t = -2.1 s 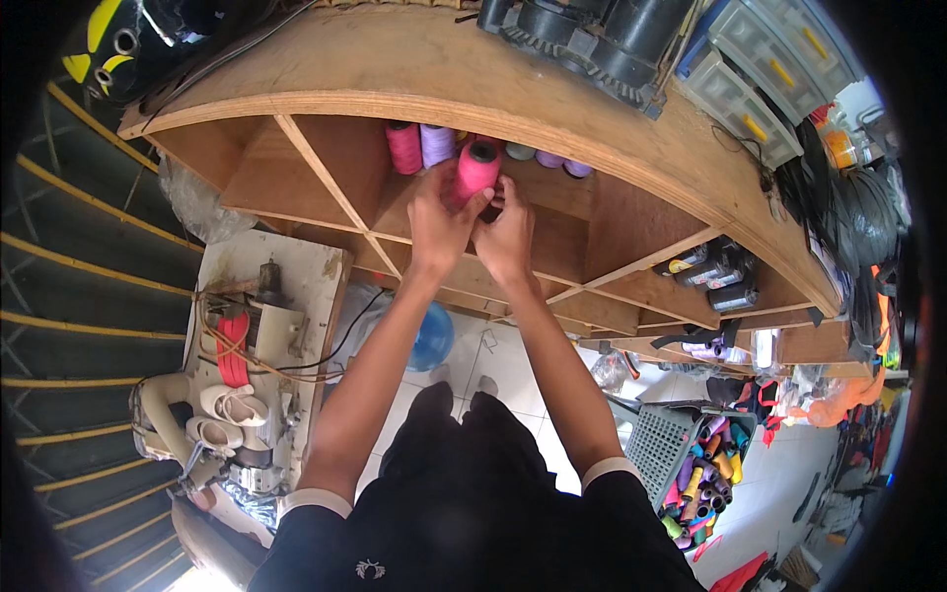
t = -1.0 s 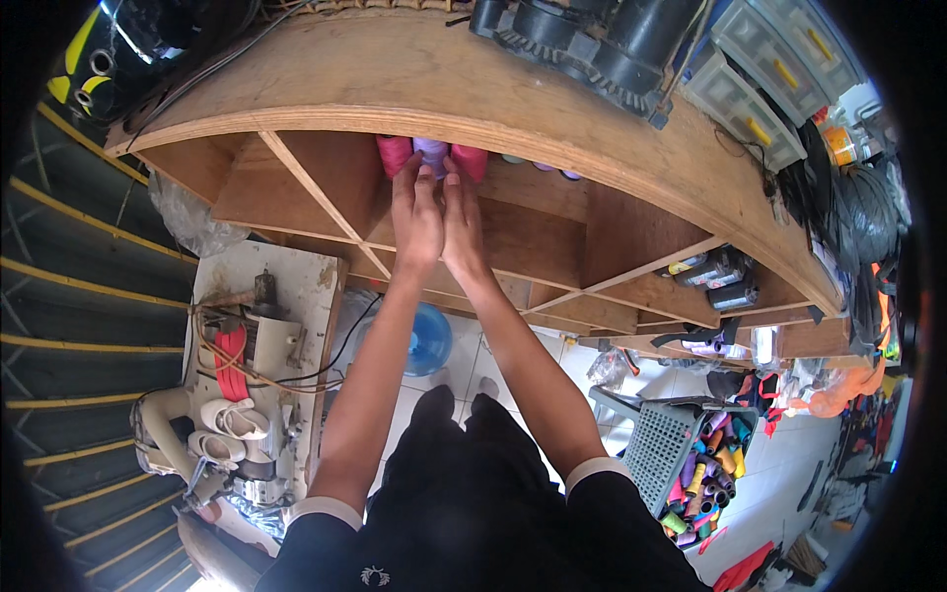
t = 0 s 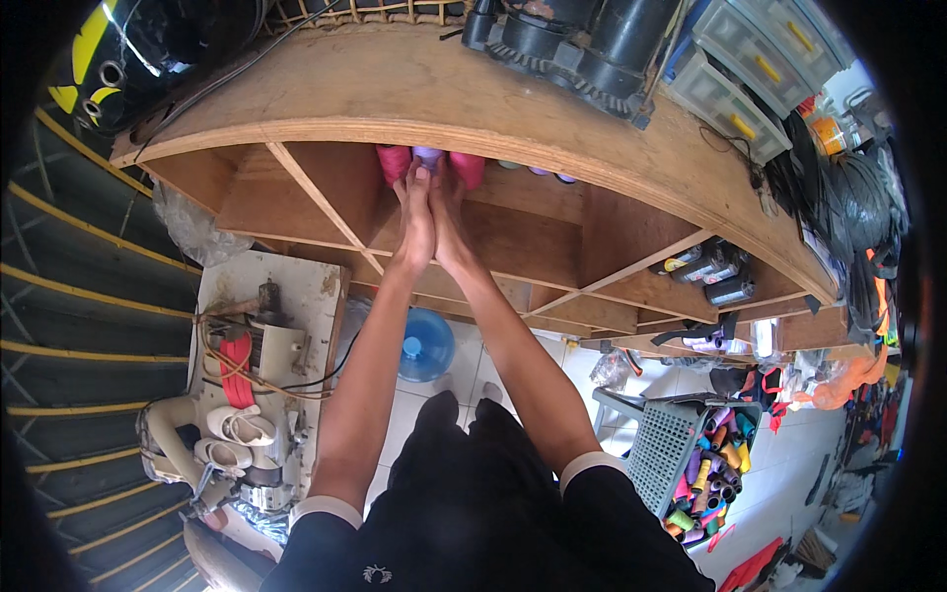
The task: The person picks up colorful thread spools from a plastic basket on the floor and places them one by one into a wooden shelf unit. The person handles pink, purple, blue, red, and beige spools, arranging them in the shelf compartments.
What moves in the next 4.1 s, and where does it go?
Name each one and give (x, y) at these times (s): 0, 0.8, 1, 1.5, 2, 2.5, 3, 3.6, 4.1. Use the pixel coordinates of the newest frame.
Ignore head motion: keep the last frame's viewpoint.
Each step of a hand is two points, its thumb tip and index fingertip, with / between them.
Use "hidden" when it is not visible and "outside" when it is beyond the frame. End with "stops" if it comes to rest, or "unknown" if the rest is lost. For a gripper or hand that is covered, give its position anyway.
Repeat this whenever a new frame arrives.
bright pink thread spool: (468, 167) (468, 167) (468, 167) (468, 167) (468, 167) (469, 166) (430, 162) stops
lavender thread spool: (428, 157) (424, 168) (431, 178) (503, 185) (514, 182) stops
left hand: (412, 166)/(419, 156) (408, 174)/(411, 169) (417, 195)/(412, 184) (495, 197)/(481, 174) (504, 188)/(494, 173) (457, 187)/(448, 165) (431, 187)/(422, 165) (435, 192)/(404, 182) (503, 190)/(498, 168)
right hand: (430, 176)/(438, 153) (427, 182)/(447, 166) (428, 208)/(451, 182) (491, 199)/(516, 174) (502, 184)/(519, 169) (466, 186)/(478, 158) (443, 175)/(440, 154) (471, 198)/(475, 185) (526, 191)/(519, 177)

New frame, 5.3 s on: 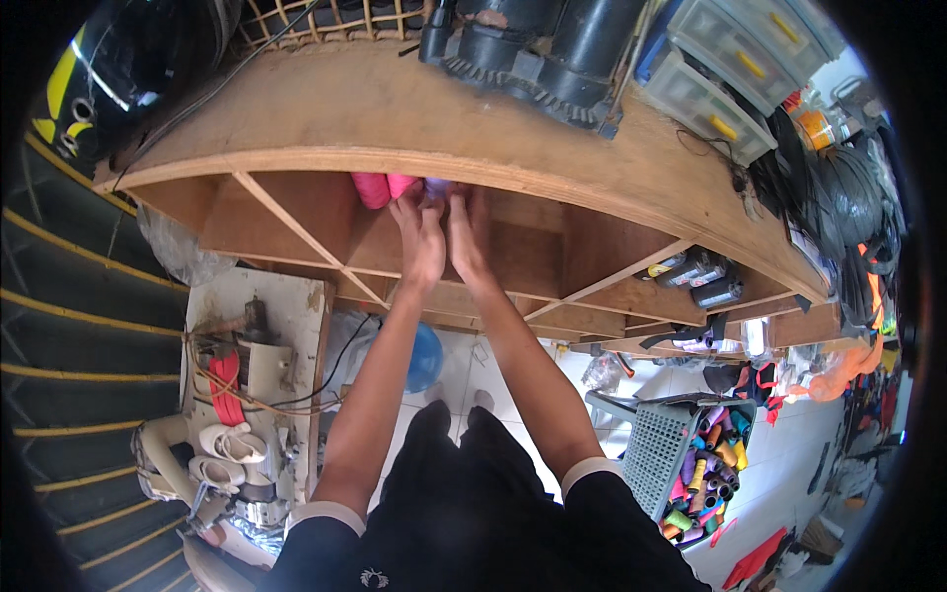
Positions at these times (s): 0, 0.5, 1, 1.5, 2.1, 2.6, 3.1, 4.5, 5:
slim pink thread spool: hidden hidden (712, 515) (712, 515) (712, 515) (712, 515) (714, 529) (777, 515) (779, 502)
left hand: (433, 202)/(420, 188) (470, 313)/(517, 314) (475, 405)/(468, 409) (471, 432)/(463, 435) (498, 433)/(485, 430) (499, 434)/(487, 429) (503, 448)/(491, 443) (748, 515)/(751, 502) (753, 504)/(755, 484)
right hand: (455, 186)/(458, 174) (490, 364)/(504, 319) (548, 453)/(552, 451) (657, 516)/(665, 525) (667, 508)/(675, 515) (679, 522)/(683, 532) (696, 531)/(695, 538) (746, 525)/(758, 512) (755, 511)/(756, 509)

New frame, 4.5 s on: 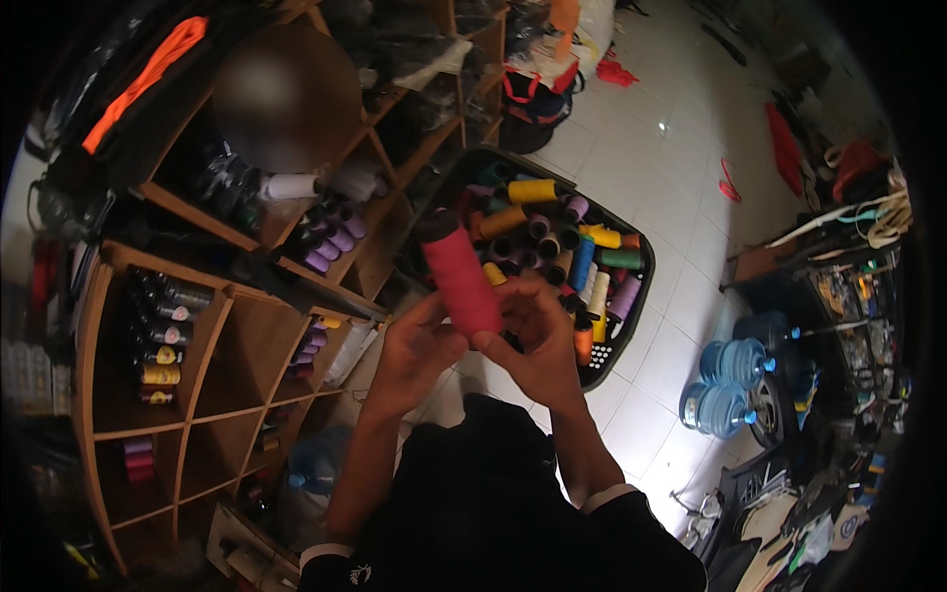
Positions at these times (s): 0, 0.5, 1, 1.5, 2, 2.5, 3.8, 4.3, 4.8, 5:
slim pink thread spool: (462, 278) (359, 312) (351, 308) (307, 302) (268, 325) (271, 320) (201, 414) (182, 474) (151, 452) (143, 434)
left hand: (452, 329)/(463, 291) (370, 352)/(378, 307) (344, 346)/(364, 308) (304, 342)/(333, 304) (280, 363)/(301, 316) (296, 357)/(298, 319) (249, 424)/(227, 405) (215, 472)/(196, 469) (170, 464)/(155, 455) (160, 449)/(146, 440)
right hand: (481, 334)/(497, 279) (411, 336)/(416, 328) (401, 331)/(409, 328) (367, 365)/(360, 302) (334, 405)/(321, 324) (334, 407)/(314, 323) (271, 427)/(239, 386) (221, 472)/(193, 454) (174, 451)/(156, 438) (163, 434)/(149, 420)

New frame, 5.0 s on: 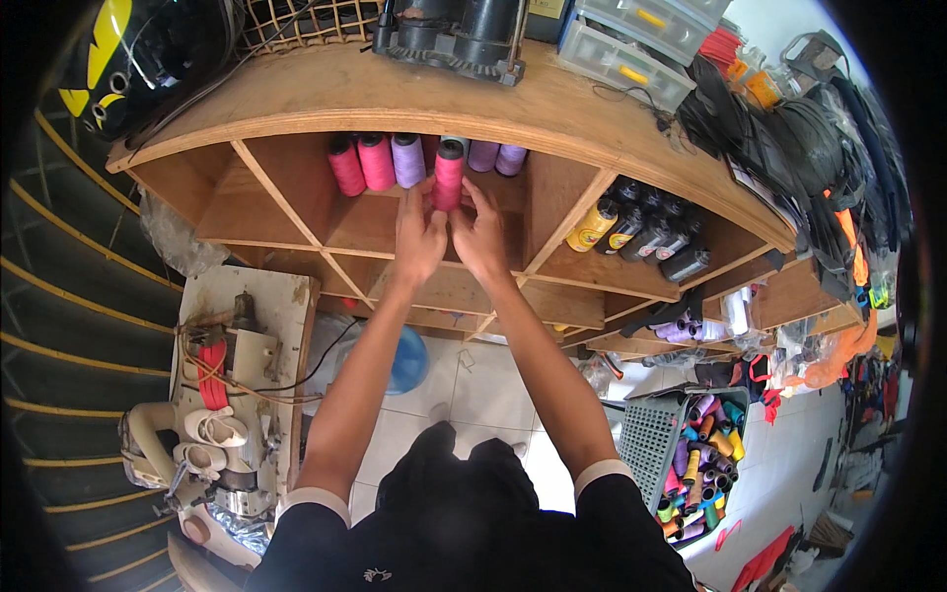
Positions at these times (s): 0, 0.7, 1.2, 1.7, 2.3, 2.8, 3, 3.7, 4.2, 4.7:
slim pink thread spool: (447, 176) (438, 162) (440, 163) (440, 162) (439, 162) (440, 163) (445, 165) (657, 415) (703, 520) (701, 525)
left hand: (435, 213)/(433, 180) (439, 184)/(429, 161) (443, 186)/(431, 162) (444, 188)/(436, 170) (440, 184)/(430, 168) (446, 182)/(430, 162) (443, 193)/(428, 169) (613, 413)/(613, 395) (674, 518)/(675, 513) (644, 466)/(643, 465)
right hand: (454, 210)/(461, 178) (443, 181)/(448, 157) (446, 182)/(452, 156) (442, 184)/(449, 165) (445, 179)/(455, 162) (445, 178)/(450, 161) (443, 192)/(451, 170) (611, 415)/(633, 405) (671, 520)/(684, 519) (671, 496)/(682, 492)

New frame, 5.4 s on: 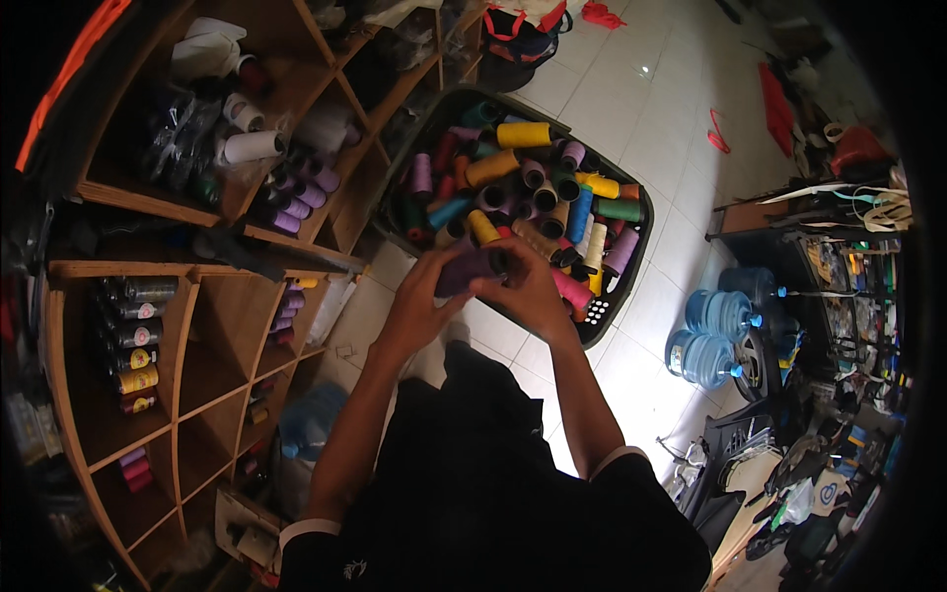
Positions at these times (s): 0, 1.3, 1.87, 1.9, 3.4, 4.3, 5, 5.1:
dark purple thread spool: (468, 271) (394, 285) (333, 313) (335, 315) (317, 313) (282, 310) (275, 323) (274, 324)
left hand: (465, 292)/(454, 248) (344, 295)/(422, 265) (280, 322)/(362, 294) (281, 319)/(361, 291) (267, 301)/(332, 287) (273, 307)/(282, 292) (264, 330)/(266, 298) (275, 336)/(262, 304)
right hand: (473, 289)/(480, 250) (457, 251)/(462, 250) (366, 309)/(371, 297) (366, 310)/(371, 297) (391, 316)/(392, 304) (333, 360)/(326, 341) (336, 345)/(329, 319) (333, 355)/(327, 328)

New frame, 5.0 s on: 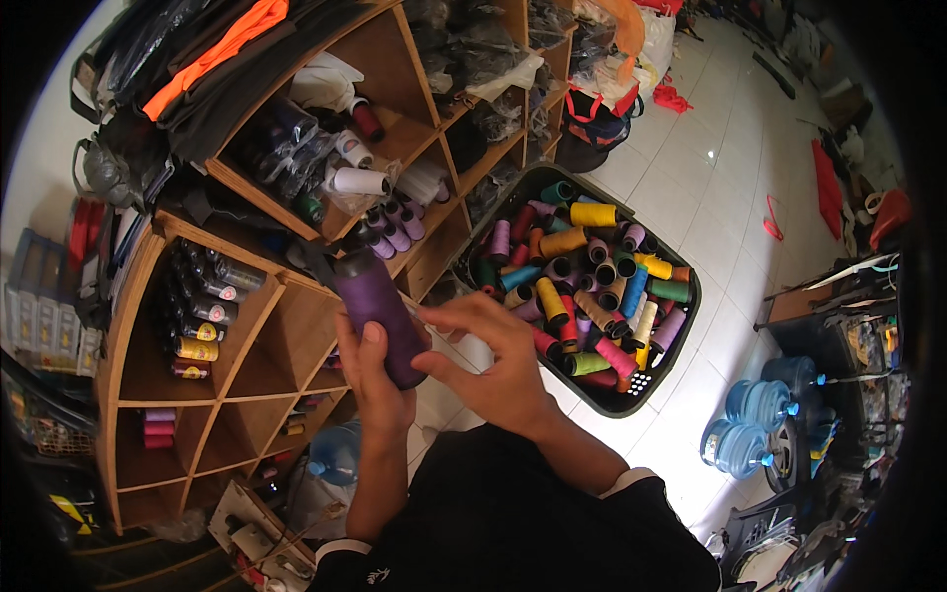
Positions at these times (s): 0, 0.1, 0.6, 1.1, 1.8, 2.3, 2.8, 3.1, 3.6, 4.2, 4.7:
dark purple thread spool: (382, 318) (380, 319) (386, 326) (386, 330) (321, 346) (280, 375) (236, 436) (207, 444) (167, 395) (171, 391) (174, 389)
left hand: (370, 322)/(371, 302) (380, 327)/(367, 305) (353, 330)/(387, 299) (339, 332)/(391, 305) (284, 353)/(328, 325) (256, 386)/(272, 357) (253, 448)/(230, 437) (220, 451)/(208, 450) (177, 404)/(171, 406) (181, 403)/(176, 400) (196, 404)/(189, 398)
right hand: (426, 348)/(426, 326) (421, 356)/(422, 334) (449, 335)/(449, 329) (425, 352)/(433, 345) (352, 436)/(328, 370) (331, 410)/(316, 348) (265, 453)/(238, 429) (229, 456)/(207, 435) (189, 403)/(172, 385) (191, 396)/(175, 381) (197, 400)/(185, 393)

